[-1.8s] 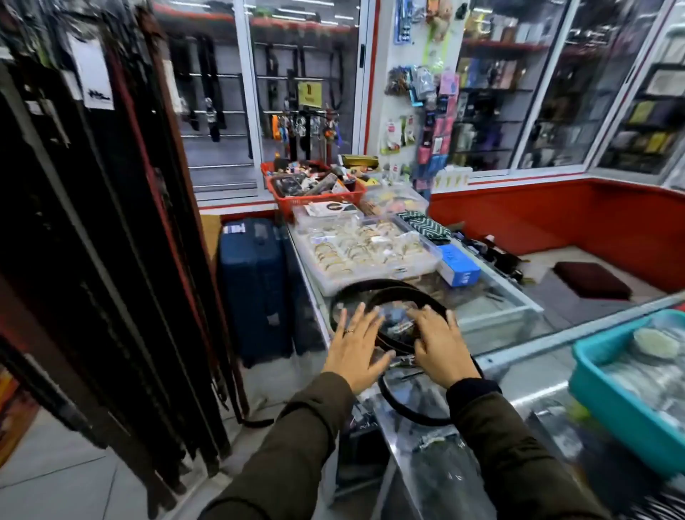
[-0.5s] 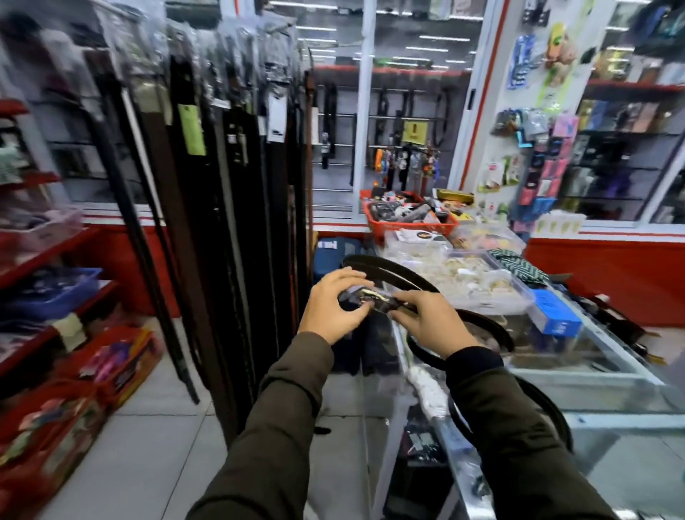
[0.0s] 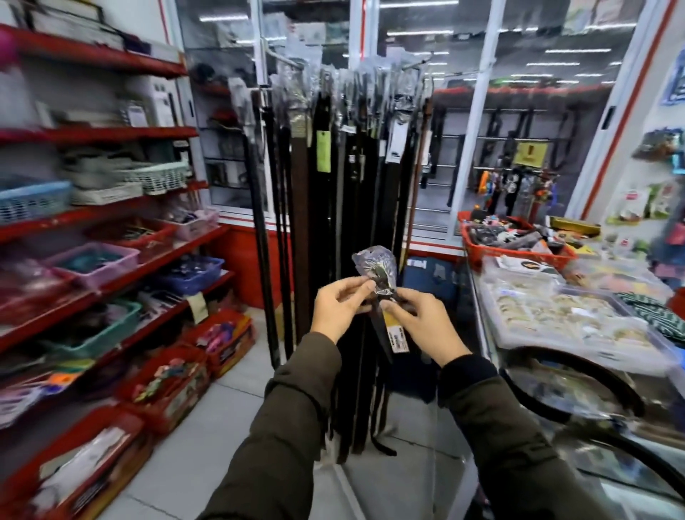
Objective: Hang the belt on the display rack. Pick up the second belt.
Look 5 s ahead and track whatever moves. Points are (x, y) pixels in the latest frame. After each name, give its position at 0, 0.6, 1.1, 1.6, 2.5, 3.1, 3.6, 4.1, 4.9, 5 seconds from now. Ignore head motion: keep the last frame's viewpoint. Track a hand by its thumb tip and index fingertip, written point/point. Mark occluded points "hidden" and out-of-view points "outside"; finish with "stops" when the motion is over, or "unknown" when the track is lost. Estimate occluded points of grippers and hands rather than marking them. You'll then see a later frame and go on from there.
dark belt with wrapped buckle and yellow tag: (380, 311) (315, 228) (287, 165) (283, 156) (286, 160) stops
dark brown belt with silver buckle: (626, 463) (626, 463) (626, 463) (626, 463) (626, 463) (626, 463) (626, 463) (647, 493) (478, 396) (452, 385)
left hand: (370, 286)/(372, 280) (300, 190)/(299, 178) (265, 81)/(263, 72) (262, 67)/(258, 58) (328, 175)/(316, 136) (445, 317)/(438, 285) (594, 491)/(575, 433) (596, 519)/(584, 506) (464, 340)/(464, 338) (440, 329)/(442, 328)
right hand: (383, 302)/(379, 293) (315, 196)/(316, 185) (282, 82)/(290, 77) (278, 66)/(290, 68) (348, 181)/(358, 150) (462, 323)/(479, 294) (630, 512)/(603, 485) outside (471, 365)/(473, 362) (447, 352)/(444, 348)

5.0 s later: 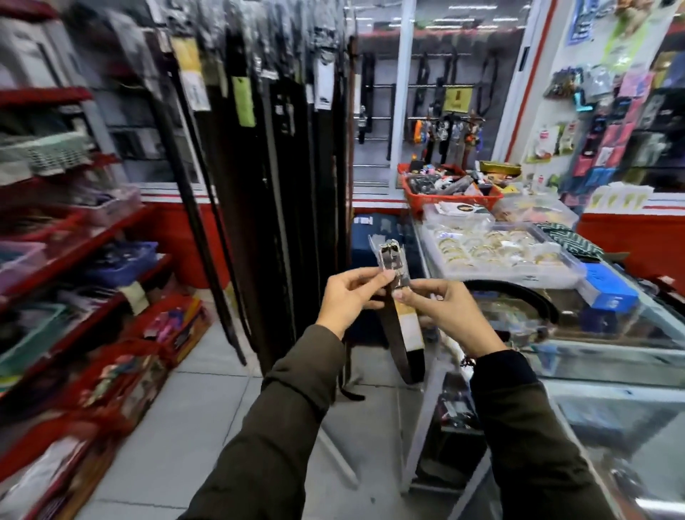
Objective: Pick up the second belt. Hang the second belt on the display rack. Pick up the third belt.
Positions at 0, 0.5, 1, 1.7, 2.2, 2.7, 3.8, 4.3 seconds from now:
dark brown belt with silver buckle: (401, 322) (304, 281) (221, 176) (201, 118) (202, 115) (208, 126) stops
black belt with wrapped buckle and barcode tag: (510, 312) (510, 312) (510, 312) (510, 312) (510, 312) (510, 312) (502, 307) (490, 317)
left hand: (388, 274)/(390, 273) (282, 217)/(281, 205) (183, 84)/(178, 72) (157, 11)/(161, 19) (193, 91)/(180, 67) (307, 194)/(298, 163) (500, 345)/(496, 325) (462, 324)/(457, 321)
right hand: (396, 294)/(393, 291) (307, 229)/(304, 219) (212, 103)/(213, 93) (185, 32)/(187, 27) (238, 108)/(234, 93) (321, 189)/(324, 166) (542, 340)/(529, 329) (479, 339)/(477, 337)

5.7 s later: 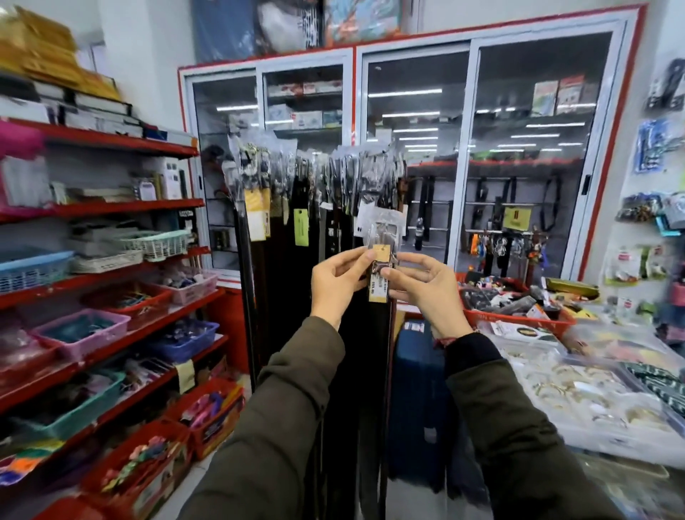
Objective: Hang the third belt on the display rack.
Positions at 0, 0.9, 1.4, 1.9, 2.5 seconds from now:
black belt with wrapped buckle and barcode tag: (378, 309) (391, 239) (376, 246) stops
left hand: (371, 255)/(368, 250) (382, 169)/(378, 169) (365, 185)/(359, 167) (371, 209)/(367, 178) (258, 210)/(247, 175)
right hand: (386, 272)/(393, 256) (400, 177)/(403, 173) (403, 201)/(403, 178) (380, 225)/(386, 184) (278, 232)/(284, 194)

